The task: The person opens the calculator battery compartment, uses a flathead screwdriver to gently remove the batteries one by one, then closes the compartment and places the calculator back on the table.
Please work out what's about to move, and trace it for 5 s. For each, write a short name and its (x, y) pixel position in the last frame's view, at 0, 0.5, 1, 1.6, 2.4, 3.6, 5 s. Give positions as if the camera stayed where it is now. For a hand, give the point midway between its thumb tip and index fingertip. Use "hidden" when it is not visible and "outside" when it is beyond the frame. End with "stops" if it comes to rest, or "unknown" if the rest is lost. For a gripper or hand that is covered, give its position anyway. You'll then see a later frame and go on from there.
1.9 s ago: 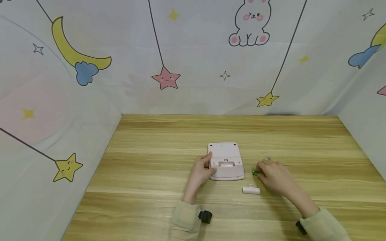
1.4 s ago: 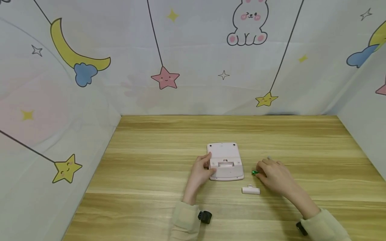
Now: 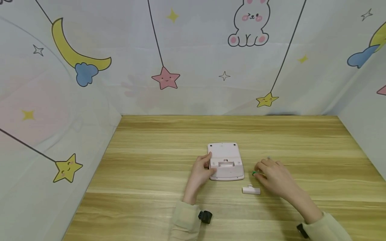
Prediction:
right hand: (250, 173) (247, 176) (245, 181) (245, 183) (245, 186) (246, 188) (243, 181)

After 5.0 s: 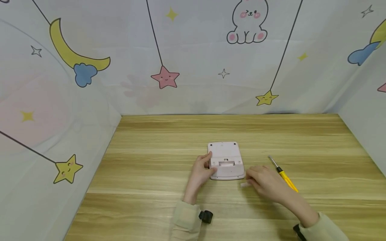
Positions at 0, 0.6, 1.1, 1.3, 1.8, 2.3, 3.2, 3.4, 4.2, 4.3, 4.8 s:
pink battery cover: (247, 184) (241, 172) (234, 167) (232, 166) (228, 165) (226, 163) stops
right hand: (243, 180) (238, 171) (233, 167) (231, 165) (227, 162) (222, 160) stops

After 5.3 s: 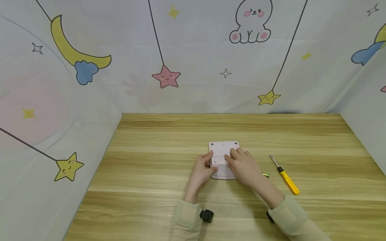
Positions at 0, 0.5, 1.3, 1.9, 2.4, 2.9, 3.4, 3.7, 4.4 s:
right hand: (222, 160) (223, 161) (237, 161) (237, 158) stops

